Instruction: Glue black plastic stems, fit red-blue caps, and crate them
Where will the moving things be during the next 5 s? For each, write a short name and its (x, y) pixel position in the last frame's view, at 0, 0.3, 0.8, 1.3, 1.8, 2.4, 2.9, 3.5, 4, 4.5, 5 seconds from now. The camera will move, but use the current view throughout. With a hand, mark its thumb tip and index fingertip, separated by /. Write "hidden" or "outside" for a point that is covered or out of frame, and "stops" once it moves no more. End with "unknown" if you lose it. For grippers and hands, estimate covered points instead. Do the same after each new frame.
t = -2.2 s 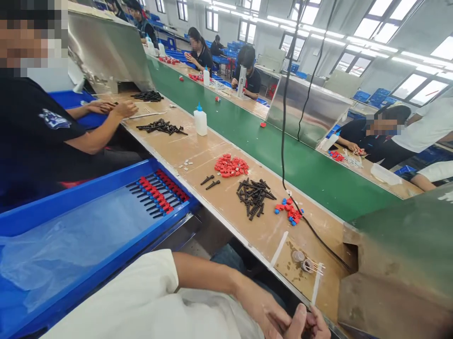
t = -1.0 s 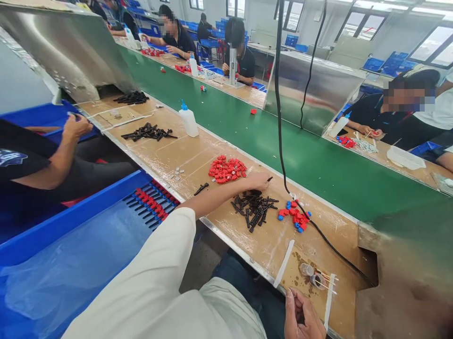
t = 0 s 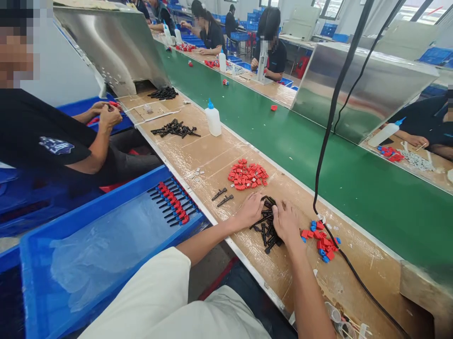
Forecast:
black plastic stem: (273, 200) (266, 200) (261, 195) (302, 284) (315, 322) (319, 322) (321, 319) (318, 315) (320, 315) (327, 325) (331, 326)
left hand: (263, 202)/(267, 199) (267, 201)/(271, 199) (264, 195)/(268, 193) (307, 287)/(305, 284) (327, 328)/(318, 324) (329, 323)/(319, 323) (332, 323)/(320, 321) (329, 319)/(317, 316) (329, 316)/(319, 316) (339, 330)/(326, 327) (342, 331)/(330, 326)
right hand: (276, 207)/(275, 201) (286, 222)/(286, 213) (274, 255)/(273, 264) (306, 328)/(296, 321) outside outside outside outside/(347, 338) outside outside outside

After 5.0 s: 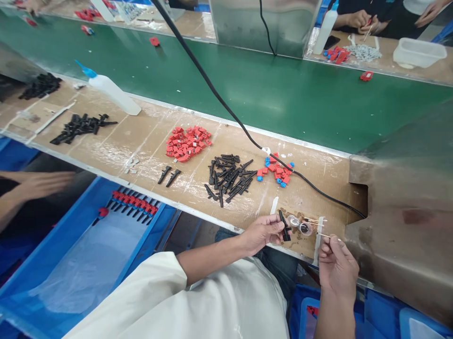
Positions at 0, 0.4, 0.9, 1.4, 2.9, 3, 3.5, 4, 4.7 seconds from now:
black plastic stem: (285, 226) (290, 231) (288, 235) (279, 229) (262, 230) (262, 229) (263, 232) (271, 273) (266, 288)
cotton swab: (326, 236) (316, 258) (306, 250) (332, 273) hidden (321, 239) (308, 232) stops
left hand: (288, 224)/(288, 226) (293, 231)/(294, 233) (293, 236)/(292, 240) (281, 228)/(283, 231) (257, 233)/(259, 231) (256, 232)/(260, 231) (260, 234)/(263, 234) (273, 270)/(277, 280) (199, 237)/(213, 230)
right hand: (331, 236)/(330, 240) (316, 264)/(319, 260) (309, 257)/(306, 253) (331, 279)/(334, 275) unknown

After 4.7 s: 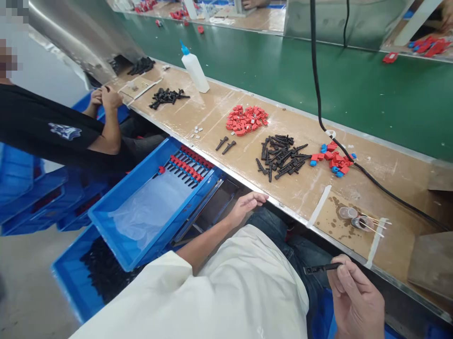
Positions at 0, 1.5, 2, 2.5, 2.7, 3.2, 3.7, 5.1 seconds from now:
black plastic stem: (323, 268) (312, 270) (316, 263) (328, 261) (341, 261) (325, 252) (323, 238) (315, 239)
left hand: (256, 203)/(263, 203) (239, 175)/(246, 173) (254, 188)/(254, 171) (322, 241)/(323, 251) (339, 256)/(339, 265) (337, 244)/(329, 256) (335, 236)/(323, 246) (330, 231)/(319, 242)
right hand: (341, 267)/(333, 262) (328, 265)/(321, 260) (331, 259)/(324, 255) (352, 262)/(342, 257) (358, 262)/(350, 258) (342, 248)/(333, 246) (337, 250)/(323, 254) (312, 249)/(307, 250)

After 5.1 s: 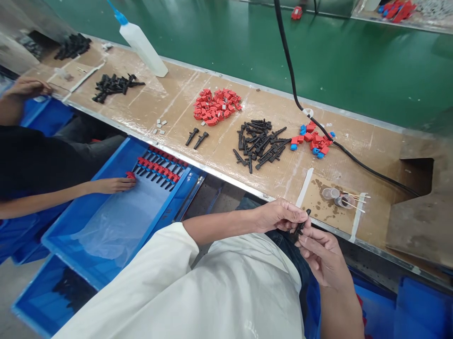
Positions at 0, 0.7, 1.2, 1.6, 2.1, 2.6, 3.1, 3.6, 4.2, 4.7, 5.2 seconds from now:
black plastic stem: (302, 226) (298, 228) (294, 237) (296, 239) (297, 238) (297, 241) (300, 245) (297, 244) (297, 244) (295, 244) (292, 234)
left hand: (315, 218)/(306, 228) (313, 218)/(305, 228) (314, 225)/(301, 234) (318, 227)/(304, 239) (317, 227)/(305, 241) (314, 228)/(300, 240) (315, 231)/(301, 244) (314, 231)/(301, 243) (316, 233)/(300, 242) (305, 230)/(292, 240) (301, 223)/(292, 235)
right hand: (300, 236)/(295, 236) (297, 244)/(296, 234) (298, 241)/(290, 238) (298, 250)/(294, 251) (300, 246)/(287, 247) (292, 247)/(291, 247) (290, 250)/(296, 252) (291, 251)/(293, 254) (292, 249)/(295, 251) (289, 249)/(296, 260) (294, 247)/(303, 252)

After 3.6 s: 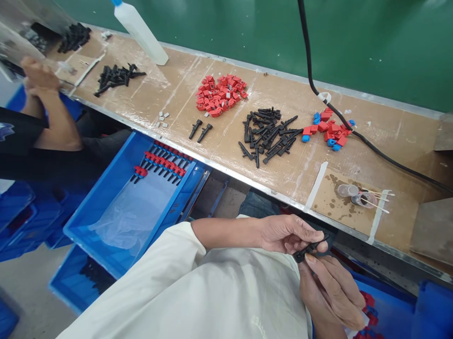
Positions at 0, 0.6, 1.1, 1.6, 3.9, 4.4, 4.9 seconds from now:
black plastic stem: (310, 249) (310, 248) (308, 248) (306, 238) (209, 128) stops
left hand: (334, 239)/(316, 248) (335, 239)/(314, 247) (322, 235)/(305, 243) (318, 227)/(305, 238) (215, 128)/(200, 110) (211, 130)/(196, 116) (254, 147)/(248, 139)
right hand: (303, 254)/(306, 260) (304, 252)/(308, 257) (300, 252)/(310, 266) (307, 250)/(318, 257) unknown

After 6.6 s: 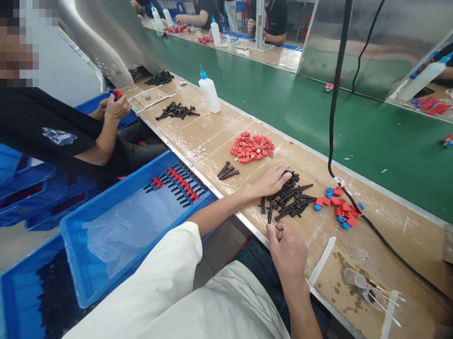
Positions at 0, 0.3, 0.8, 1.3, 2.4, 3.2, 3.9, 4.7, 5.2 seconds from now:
black plastic stem: (270, 213) (270, 212) (276, 233) (329, 310) (355, 323) (364, 334) (367, 329) (369, 331) (367, 333)
cotton swab: (384, 310) (384, 310) (384, 310) (384, 310) (385, 316) (391, 317) (395, 320) (390, 329) outside
left hand: (287, 173)/(291, 169) (265, 182)/(265, 181) (258, 195)/(258, 190) (329, 298)/(340, 289) (364, 324)/(349, 316) outside/(359, 329) (376, 327)/(366, 330) (382, 332)/(366, 333) (380, 337)/(363, 337)
right hand: (270, 224)/(275, 230) (268, 219)/(272, 225) (278, 238)/(278, 242) (326, 328)/(315, 313) (391, 325)/(381, 312) (405, 330)/(391, 320) (415, 331)/(401, 328) outside/(389, 332) outside

